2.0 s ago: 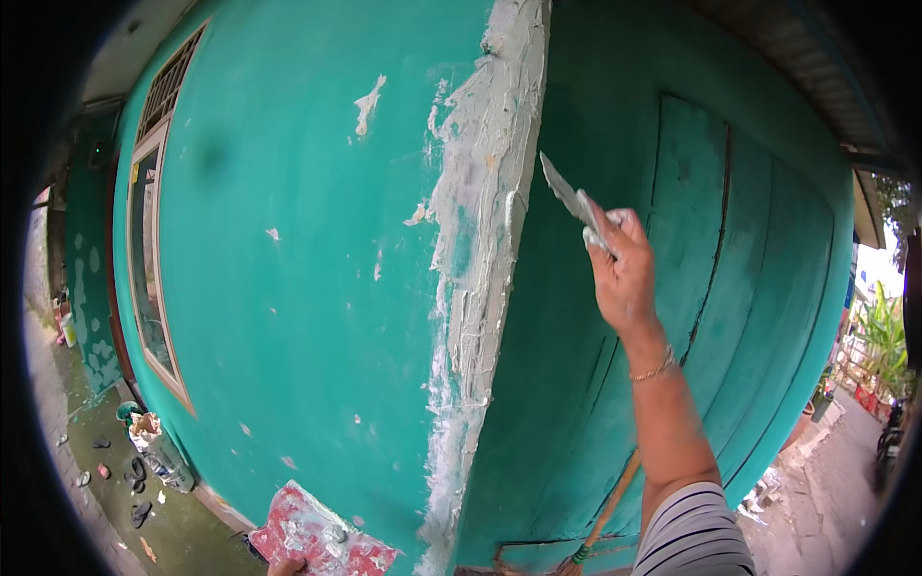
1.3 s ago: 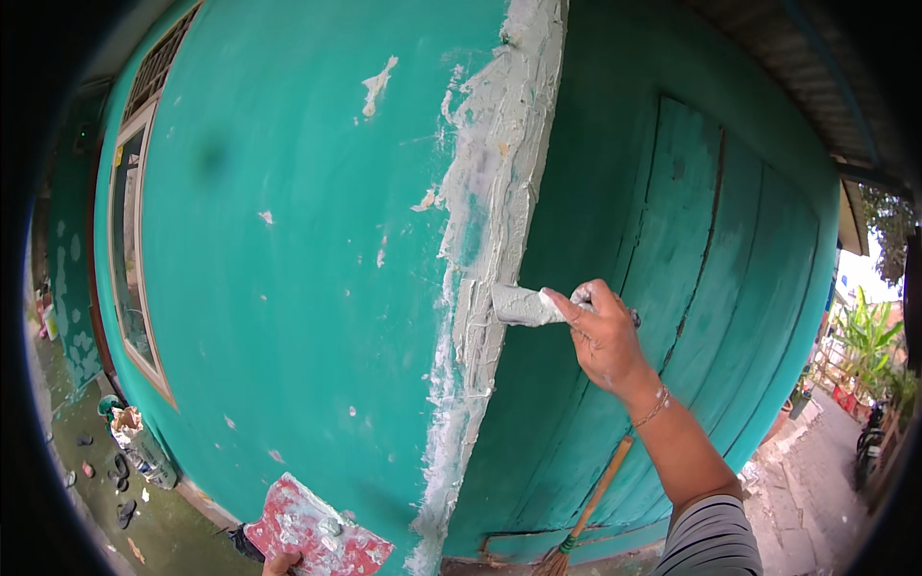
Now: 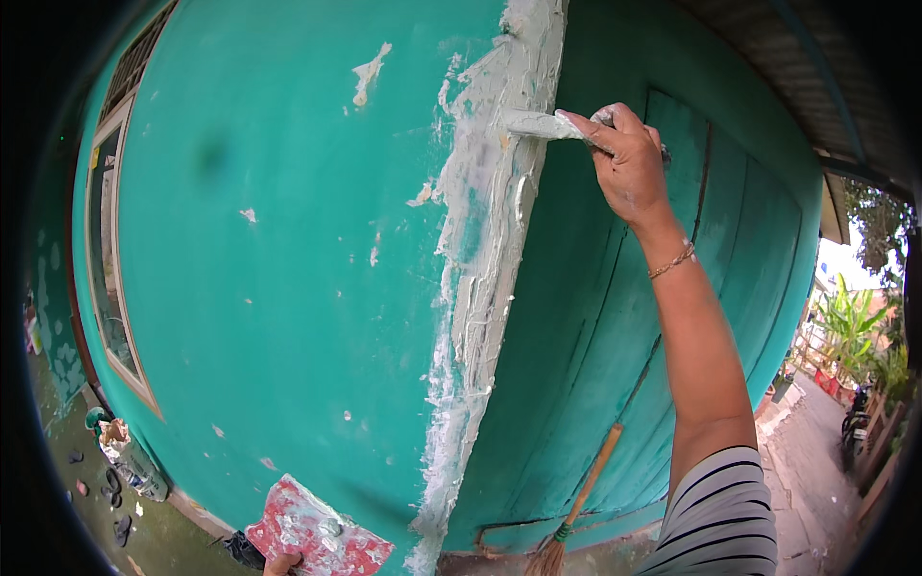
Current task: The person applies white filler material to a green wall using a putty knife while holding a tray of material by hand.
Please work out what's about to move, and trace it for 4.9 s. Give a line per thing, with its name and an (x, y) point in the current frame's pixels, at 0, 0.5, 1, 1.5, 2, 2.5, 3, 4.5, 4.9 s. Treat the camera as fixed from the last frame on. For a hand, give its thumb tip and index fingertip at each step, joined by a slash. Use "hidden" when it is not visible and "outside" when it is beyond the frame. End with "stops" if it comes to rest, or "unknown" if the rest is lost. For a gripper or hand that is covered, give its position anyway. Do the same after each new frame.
metal putty knife: (565, 127) (532, 335) (594, 298) (569, 231) (564, 359) (528, 354) (559, 209) (454, 550) outside
red filler-smeared tray: (317, 533) (307, 530) (298, 528) (282, 527) (286, 530) (272, 530) (278, 528) (422, 571) outside
right hand: (593, 139)/(563, 119) (557, 350)/(533, 331) (586, 327)/(576, 294) (594, 273)/(575, 214) (555, 388)/(575, 347) (518, 372)/(537, 363) (562, 232)/(583, 218) (466, 561)/(477, 546) outside

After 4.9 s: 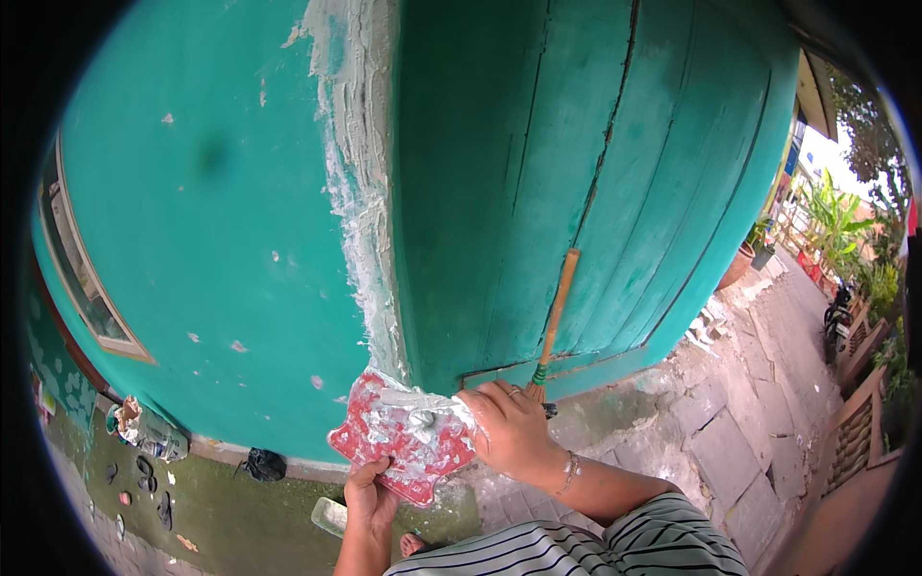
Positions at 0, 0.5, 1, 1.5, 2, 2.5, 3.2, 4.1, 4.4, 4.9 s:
metal putty knife: (447, 409) (513, 440) (522, 535) (553, 525) (597, 391) (421, 432) (434, 428) (424, 392) (425, 431) (430, 397)
red filler-smeared tray: (403, 433) (443, 455) (347, 537) (305, 540) (315, 540) (229, 515) (223, 479) (240, 466) (240, 469) (242, 474)
left hand: (385, 462)/(375, 431) (417, 484)/(413, 447) (323, 563)/(322, 526) (285, 568)/(283, 535) (297, 569)/(289, 537) (212, 540)/(209, 515) (202, 498)/(205, 477) (216, 481)/(224, 458) (213, 483)/(221, 461) (215, 487)/(222, 466)
right hand: (473, 422)/(465, 401) (532, 458)/(538, 432) (537, 540)/(524, 531) (561, 521)/(552, 518) (592, 396)/(595, 387) (420, 433)/(416, 433) (433, 431)/(435, 426) (415, 423)/(424, 394) (417, 455)/(428, 432) (437, 410)/(439, 410)

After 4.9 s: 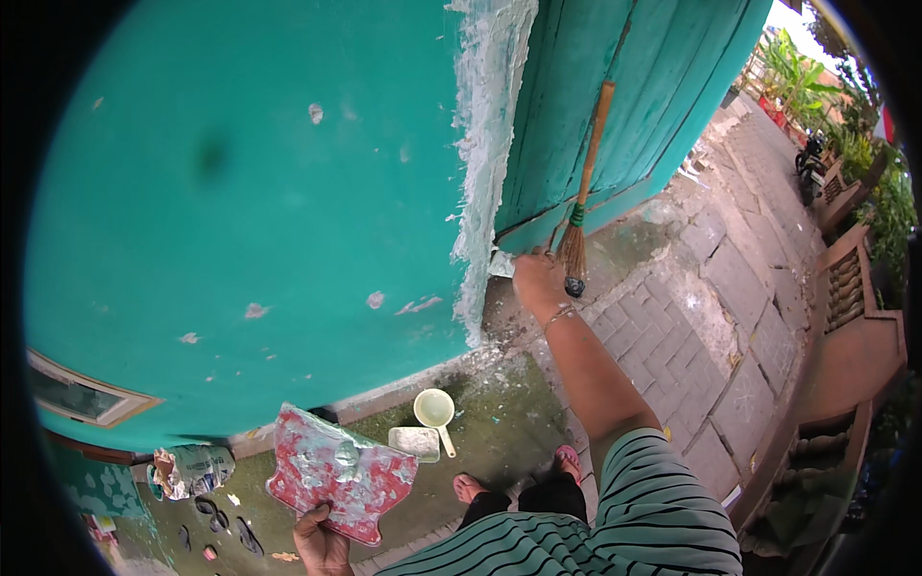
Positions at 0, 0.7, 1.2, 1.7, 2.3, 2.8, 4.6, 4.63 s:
metal putty knife: (507, 265) (532, 218) (545, 241) (518, 252) (514, 253) (504, 241) (548, 87) (546, 92)
red filler-smeared tray: (340, 471) (344, 469) (348, 466) (376, 450) (425, 430) (430, 424) (407, 448) (406, 448)
left hand: (323, 512)/(312, 477) (329, 512)/(314, 475) (332, 508)/(319, 468) (366, 494)/(346, 457) (422, 470)/(394, 438) (427, 469)/(397, 436) (419, 496)/(381, 468) (419, 497)/(380, 468)
right hand: (522, 276)/(522, 276) (560, 224)/(537, 211) (561, 262)/(548, 243) (529, 257)/(518, 251) (523, 264)/(513, 260) (525, 246)/(509, 236) (579, 87)/(556, 74) (574, 87)/(552, 74)

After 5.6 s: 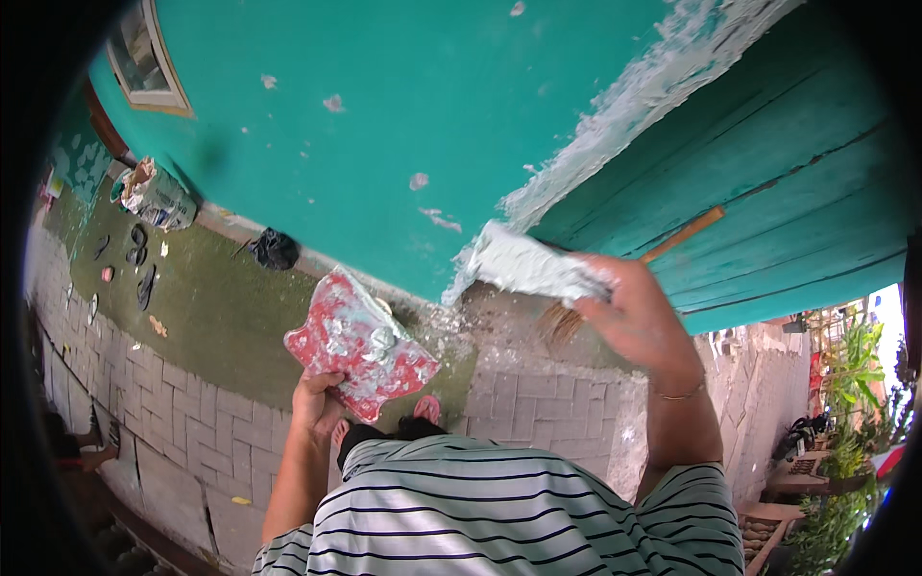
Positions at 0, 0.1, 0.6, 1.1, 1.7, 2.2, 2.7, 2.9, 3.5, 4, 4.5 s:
metal putty knife: (550, 274) (465, 340) (325, 391) (297, 403) (292, 409) (289, 408) (295, 402) (351, 407) (586, 413) (678, 367) (723, 362)
red filler-smeared tray: (360, 344) (381, 362) (317, 389) (286, 390) (280, 393) (274, 390) (286, 379) (344, 382) (587, 394) (681, 348) (726, 348)
rectangular plastic tub of white powder: (337, 331) (337, 331) (337, 331) (337, 331) (345, 336) (318, 381) (387, 430) (450, 436) (612, 479) (678, 463) (717, 449)
left hand: (337, 382)/(336, 343) (354, 391)/(357, 357) (305, 408)/(315, 389) (273, 404)/(277, 387) (268, 409)/(271, 393) (262, 406)/(264, 390) (268, 396)/(278, 374) (315, 396)/(328, 372) (571, 405)/(579, 381) (674, 349)/(676, 339) (724, 348)/(722, 338)
right hand: (586, 294)/(571, 267) (488, 356)/(476, 344) (346, 407)/(338, 387) (351, 356)/(351, 359) (355, 362)/(353, 363) (344, 399)/(347, 402) (423, 460)/(426, 458) (460, 472)/(463, 471) (595, 507)/(592, 509) (646, 492)/(644, 491) (688, 473)/(686, 473)

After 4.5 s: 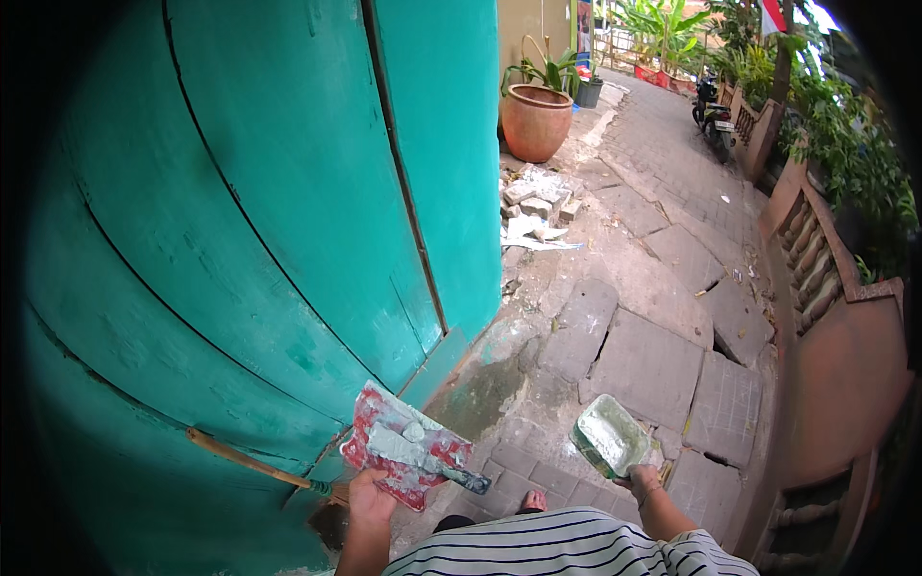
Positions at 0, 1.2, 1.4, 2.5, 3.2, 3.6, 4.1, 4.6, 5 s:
metal putty knife: (422, 459) (481, 299) (491, 296) (482, 375) (494, 341) (501, 303) (518, 241) (564, 177) (558, 170)
red filler-smeared tray: (402, 446) (464, 289) (476, 287) (471, 367) (478, 336) (483, 302) (496, 257) (517, 192) (516, 175)
rectangular plastic tub of white powder: (614, 436) (605, 299) (589, 305) (517, 380) (521, 351) stops
left hand: (382, 475)/(383, 447) (452, 304)/(450, 292) (468, 299)/(462, 289) (465, 377)/(465, 374) (474, 345)/(467, 338) (480, 313)/(471, 307) (496, 268)/(486, 263) (527, 201)/(503, 199) (529, 185)/(505, 180)
right hand: (626, 468)/(627, 467) (623, 324)/(621, 326) (614, 317)/(613, 321) (541, 370)/(541, 371) (525, 345)/(524, 345) (529, 266)/(519, 259) (550, 250)/(533, 234) (592, 182)/(577, 172) (586, 178)/(571, 165)

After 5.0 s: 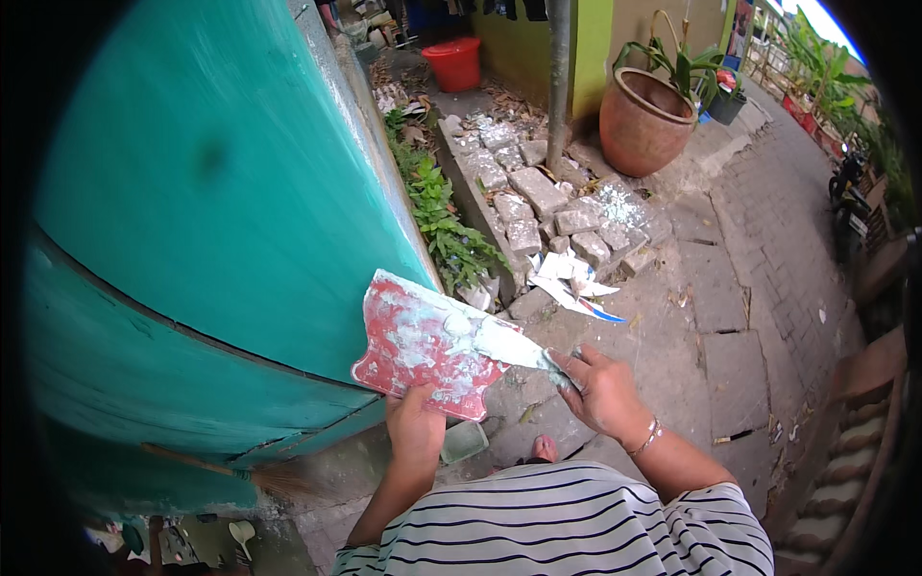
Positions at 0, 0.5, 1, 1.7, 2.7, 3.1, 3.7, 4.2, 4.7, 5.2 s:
metal putty knife: (524, 353) (496, 343) (523, 268) (506, 239) (466, 246) (478, 188) (494, 139) (505, 197) (495, 310) (511, 334)
red filler-smeared tray: (429, 346) (432, 350) (476, 300) (354, 356) (206, 423) (210, 404) (211, 377) (196, 403) (215, 405) (301, 395)
left hand: (430, 389)/(405, 350) (438, 397)/(416, 355) (484, 348)/(459, 310) (363, 410)/(312, 381) (220, 474)/(171, 456) (222, 464)/(168, 440) (221, 439)/(168, 413) (206, 447)/(159, 402) (224, 447)/(186, 388) (291, 424)/(275, 382)
right hand: (570, 389)/(556, 355) (533, 385)/(523, 346) (568, 302)/(551, 260) (544, 260)/(523, 223) (496, 251)/(482, 225) (503, 199)/(489, 166) (523, 151)/(515, 128) (540, 208)/(526, 188) (522, 319)/(518, 298) (525, 348)/(523, 347)

